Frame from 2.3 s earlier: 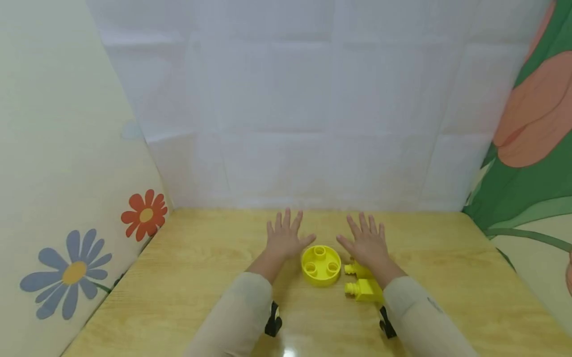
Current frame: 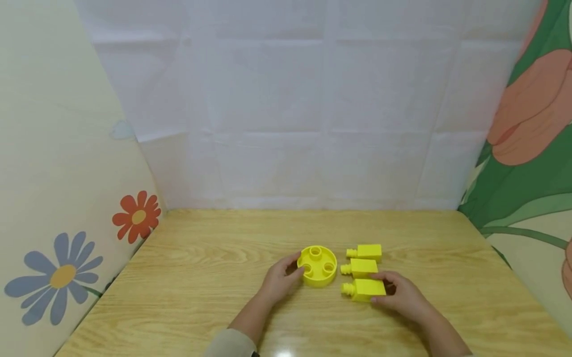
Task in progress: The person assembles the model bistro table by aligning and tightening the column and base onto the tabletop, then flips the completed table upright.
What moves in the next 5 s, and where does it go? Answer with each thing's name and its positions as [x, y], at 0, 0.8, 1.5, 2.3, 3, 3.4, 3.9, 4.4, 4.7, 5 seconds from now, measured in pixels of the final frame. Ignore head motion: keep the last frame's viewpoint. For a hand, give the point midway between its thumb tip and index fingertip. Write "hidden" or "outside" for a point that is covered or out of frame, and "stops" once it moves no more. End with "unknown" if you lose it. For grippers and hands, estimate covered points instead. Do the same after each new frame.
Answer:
yellow threaded table leg: [365, 290] [352, 259] [335, 250] [327, 254] [327, 254] [328, 254] [329, 253] stops
right hand: [350, 286] [336, 251] [310, 242] [303, 246] [305, 242] [305, 243] [310, 240] [316, 242] stops

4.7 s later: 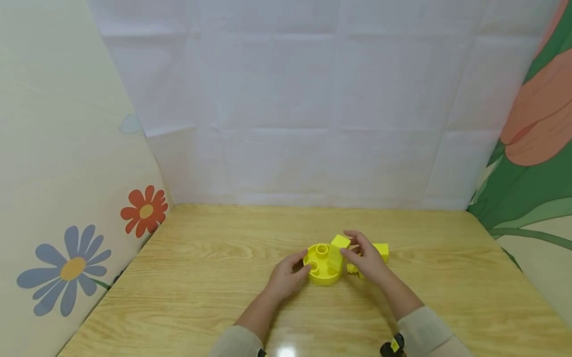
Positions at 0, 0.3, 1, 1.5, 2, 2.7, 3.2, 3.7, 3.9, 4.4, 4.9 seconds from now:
right hand: [324, 239] [323, 241] [330, 245] [327, 251] [320, 253] [324, 253] [315, 253] [309, 249] [308, 249] [312, 247] [312, 246]

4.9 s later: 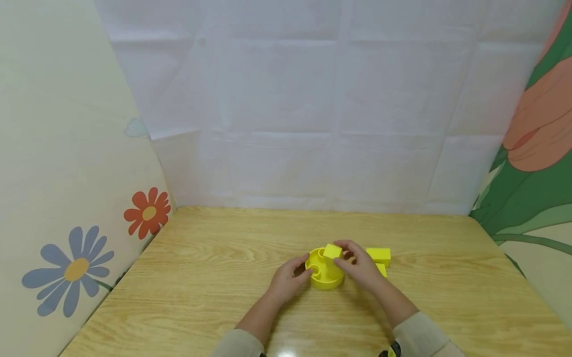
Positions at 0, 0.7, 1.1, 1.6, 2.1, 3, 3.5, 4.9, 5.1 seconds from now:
left hand: [293, 259] [293, 260] [293, 260] [293, 260] [293, 261] [293, 260] [294, 260] [293, 253] [302, 252]
right hand: [315, 249] [316, 246] [322, 247] [324, 248] [326, 250] [326, 254] [325, 255] [353, 251] [359, 256]

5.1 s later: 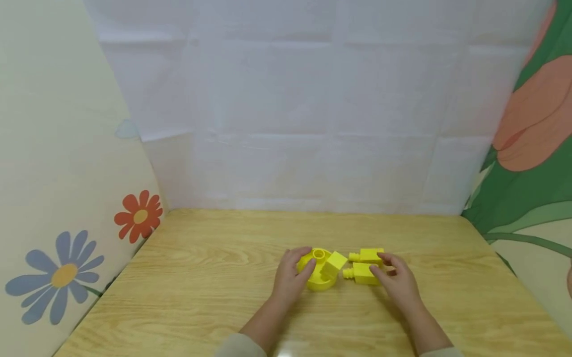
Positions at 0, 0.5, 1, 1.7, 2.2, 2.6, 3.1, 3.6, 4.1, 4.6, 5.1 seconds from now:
yellow threaded table leg: [333, 265] [335, 264] [326, 264] [315, 265] [310, 265] [309, 263] stops
yellow threaded table leg: [363, 274] [364, 273] [362, 272] [359, 267] [359, 259] [357, 255] [346, 259] [343, 258] [340, 260] stops
left hand: [296, 253] [323, 256] [312, 259] [306, 261] [296, 258] [290, 256] stops
right hand: [353, 256] [352, 265] [351, 269] [347, 267] [343, 255] [337, 249] [325, 253] [321, 251] [318, 254] [322, 252] [320, 256]

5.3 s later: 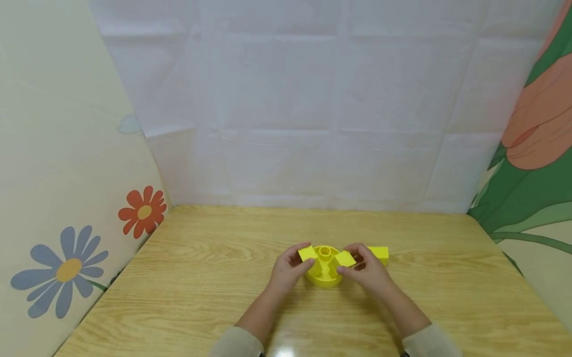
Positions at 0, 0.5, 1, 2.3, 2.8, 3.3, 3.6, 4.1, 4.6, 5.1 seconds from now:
right hand: [321, 256] [325, 257] [322, 258] [313, 252] [312, 249] [312, 247] [315, 246] [322, 245] stops

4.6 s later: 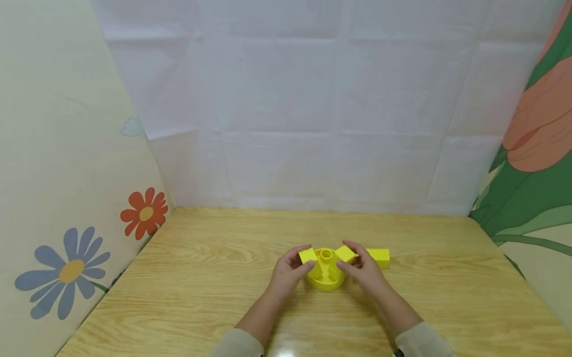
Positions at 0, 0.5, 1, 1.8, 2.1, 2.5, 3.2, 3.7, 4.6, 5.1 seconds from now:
yellow threaded table leg: [311, 261] [310, 260] [311, 260] [310, 260] [310, 261] [310, 261] [305, 257] [303, 253] stops
yellow threaded table leg: [342, 260] [343, 261] [344, 262] [342, 264] [342, 265] [342, 265] [336, 268] [329, 268] stops
left hand: [294, 251] [294, 252] [294, 252] [294, 252] [294, 252] [294, 251] [285, 246] [281, 241] [283, 255] [310, 264]
right hand: [322, 249] [325, 251] [331, 253] [325, 257] [323, 256] [321, 258] [315, 260] [308, 260] [354, 245] [364, 247]

